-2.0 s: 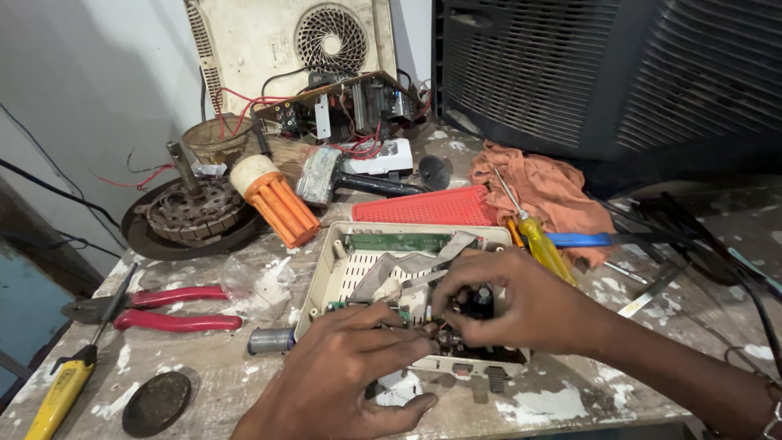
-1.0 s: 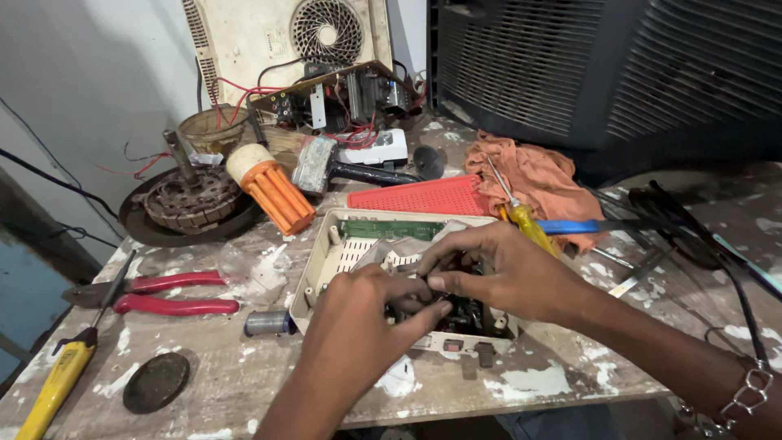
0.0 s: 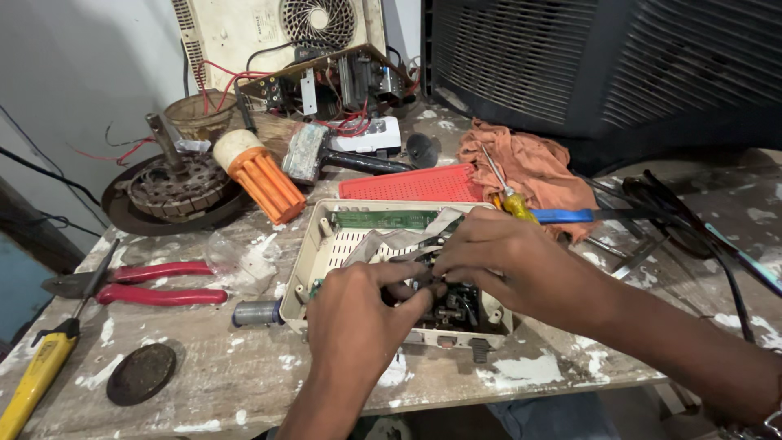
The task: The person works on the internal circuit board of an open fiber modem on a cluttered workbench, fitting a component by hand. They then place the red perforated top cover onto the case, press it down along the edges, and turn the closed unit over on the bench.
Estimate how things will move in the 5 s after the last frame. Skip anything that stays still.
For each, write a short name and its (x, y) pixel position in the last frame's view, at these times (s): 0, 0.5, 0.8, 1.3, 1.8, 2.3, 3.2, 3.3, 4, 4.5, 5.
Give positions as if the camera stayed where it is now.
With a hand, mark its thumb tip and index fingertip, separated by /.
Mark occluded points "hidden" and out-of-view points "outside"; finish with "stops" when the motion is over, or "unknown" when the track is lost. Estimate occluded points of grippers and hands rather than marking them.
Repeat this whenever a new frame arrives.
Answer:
left hand: (432, 295)/(417, 265) (426, 298)/(420, 273) (426, 297)/(421, 280) (435, 294)/(427, 277) (426, 293)/(427, 274) (416, 294)/(418, 276) (418, 290)/(418, 276) (419, 290)/(416, 277) (410, 291)/(424, 275) (420, 290)/(431, 273) (422, 287)/(433, 271)
right hand: (453, 282)/(439, 269) (463, 287)/(441, 271) (464, 282)/(451, 265) (450, 251)/(459, 248) (443, 299)/(441, 276) (442, 299)/(432, 276) (443, 295)/(439, 278) (443, 295)/(439, 278) (443, 296)/(438, 281) (441, 296)/(446, 278) (441, 297)/(446, 278)

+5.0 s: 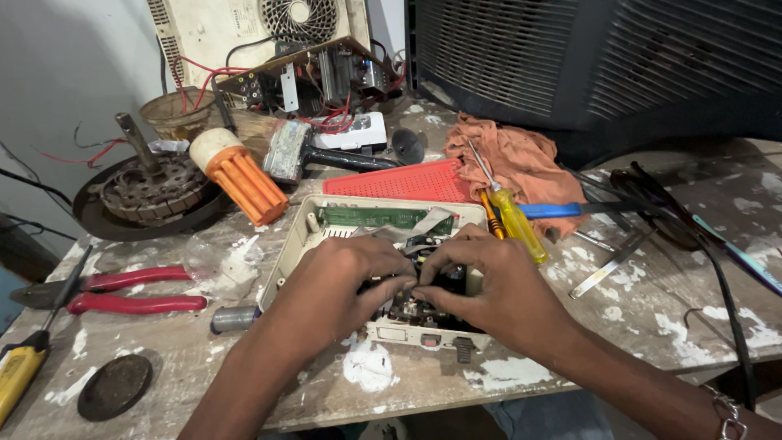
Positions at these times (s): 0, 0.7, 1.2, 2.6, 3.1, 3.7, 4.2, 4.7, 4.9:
left hand: (402, 290)/(414, 273) (389, 314)/(395, 295) (380, 328)/(389, 309) (379, 307)/(391, 292) (381, 309)/(389, 292) (381, 308)/(391, 286) (385, 303)/(404, 278) (376, 305)/(400, 297) (379, 307)/(395, 297)
right hand: (423, 299)/(428, 280) (428, 302)/(414, 288) (424, 304)/(409, 291) (443, 322)/(399, 303) (420, 309)/(406, 297) (416, 308)/(406, 290) (412, 311)/(397, 294) (411, 314)/(397, 302) (413, 317)/(399, 301)

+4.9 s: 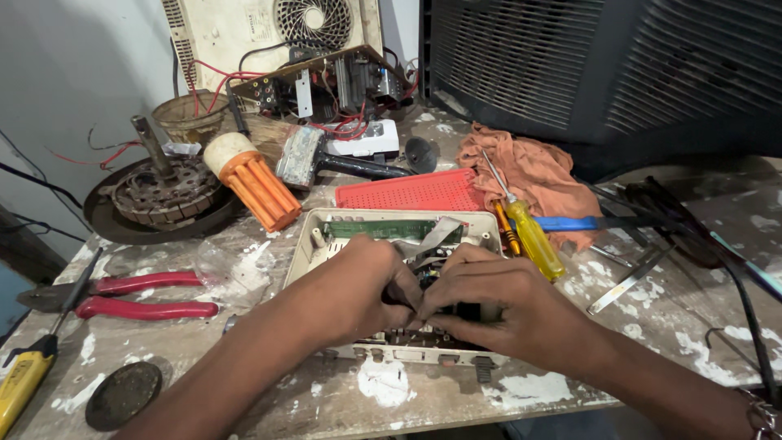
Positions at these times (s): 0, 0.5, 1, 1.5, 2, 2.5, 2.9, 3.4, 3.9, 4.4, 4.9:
left hand: (401, 320)/(417, 311) (395, 332)/(409, 321) (394, 340)/(409, 337) (402, 374)/(411, 344) (393, 392)/(403, 340) (400, 394)/(405, 341) (404, 389)/(407, 334) (397, 395)/(396, 348) (399, 391)/(416, 336) (383, 400)/(394, 346) (393, 395)/(396, 346)
right hand: (439, 333)/(425, 316) (442, 340)/(428, 321) (441, 325)/(424, 307) (428, 312)/(411, 298) (427, 308)/(410, 303) (430, 316)/(409, 304) (442, 315)/(415, 306) (472, 341)/(438, 330) (473, 358)/(435, 337) (472, 357)/(442, 329) (445, 337)/(425, 317)

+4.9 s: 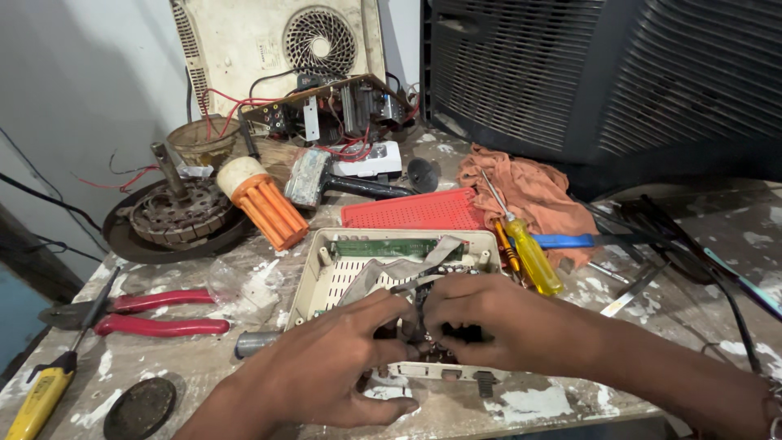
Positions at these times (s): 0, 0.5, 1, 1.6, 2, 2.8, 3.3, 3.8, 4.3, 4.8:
left hand: (398, 408)/(401, 361) (405, 412)/(407, 364) (403, 406)/(406, 366) (401, 408)/(421, 358) (398, 405)/(412, 360) (400, 402)/(416, 355) (397, 401)/(416, 356) (398, 400)/(417, 356) (401, 411)/(420, 357) (396, 423)/(406, 365)
right hand: (447, 353)/(428, 333) (448, 354)/(446, 341) (437, 352)/(431, 338) (433, 335)/(423, 326) (432, 339)/(425, 324) (437, 331)/(432, 323) (437, 349)/(429, 339) (436, 343)/(435, 326) (440, 339)/(446, 338) (442, 335)/(439, 339)

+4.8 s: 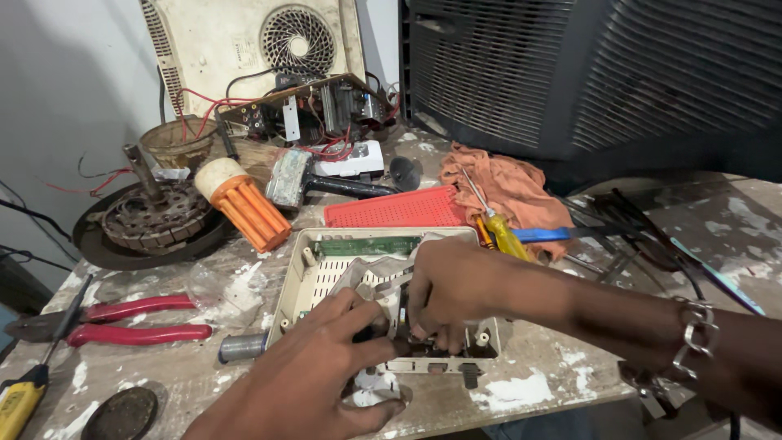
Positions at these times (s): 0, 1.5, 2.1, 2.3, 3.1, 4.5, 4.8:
left hand: (385, 417)/(393, 360) (406, 396)/(402, 349) (404, 400)/(404, 345) (399, 403)/(400, 347) (401, 397)/(398, 349) (399, 401)/(409, 342) (405, 406)/(403, 335)
right hand: (428, 329)/(425, 334) (432, 335)/(417, 319) (426, 334)/(420, 319) (425, 334)/(415, 319) (435, 335)/(417, 332) (434, 328)/(428, 324) (435, 333)/(422, 323)

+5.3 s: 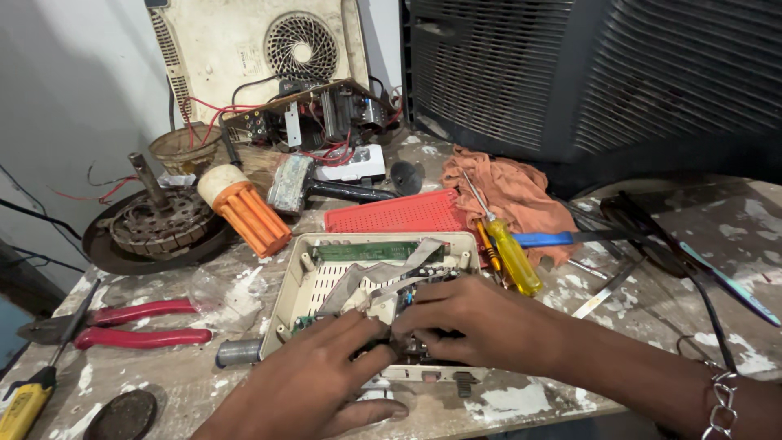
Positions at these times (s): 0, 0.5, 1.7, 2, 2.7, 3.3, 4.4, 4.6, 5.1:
open beige fiber modem case with circuit boards: (380, 306) (379, 304) (375, 304) (378, 305) (383, 306) (376, 310) (374, 374) (371, 366) (371, 358)
left hand: (390, 416)/(384, 357) (389, 415)/(389, 352) (384, 412)/(386, 349) (385, 418)/(397, 357) (393, 400)/(393, 365) (394, 402)/(394, 360) (341, 416)/(304, 339) (345, 412)/(310, 338) (352, 424)/(307, 349)
right hand: (425, 345)/(402, 335) (422, 343)/(406, 330) (422, 348)/(423, 341) (424, 350)/(425, 342) (425, 355)/(418, 340) (420, 358)/(402, 346) (499, 286)/(499, 265) (511, 290)/(509, 273) (474, 216)/(472, 196)

